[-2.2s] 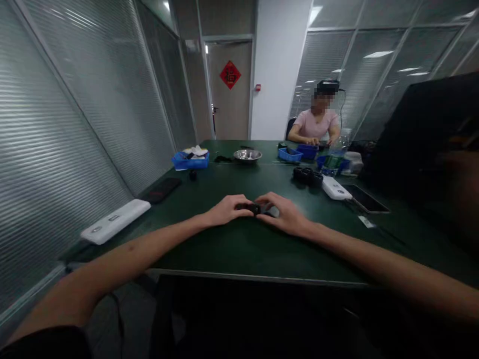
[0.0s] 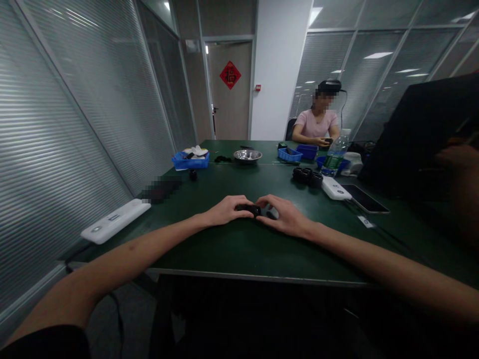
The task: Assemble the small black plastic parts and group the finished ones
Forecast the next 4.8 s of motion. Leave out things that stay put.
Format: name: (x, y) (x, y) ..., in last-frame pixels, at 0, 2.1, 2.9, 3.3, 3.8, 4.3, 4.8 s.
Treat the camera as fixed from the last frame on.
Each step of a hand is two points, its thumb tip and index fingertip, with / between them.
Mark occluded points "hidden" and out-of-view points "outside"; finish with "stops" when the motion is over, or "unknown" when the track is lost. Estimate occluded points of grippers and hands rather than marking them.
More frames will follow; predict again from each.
right hand: (260, 218)/(258, 208) (160, 333)/(133, 340) (255, 211)/(255, 205) stops

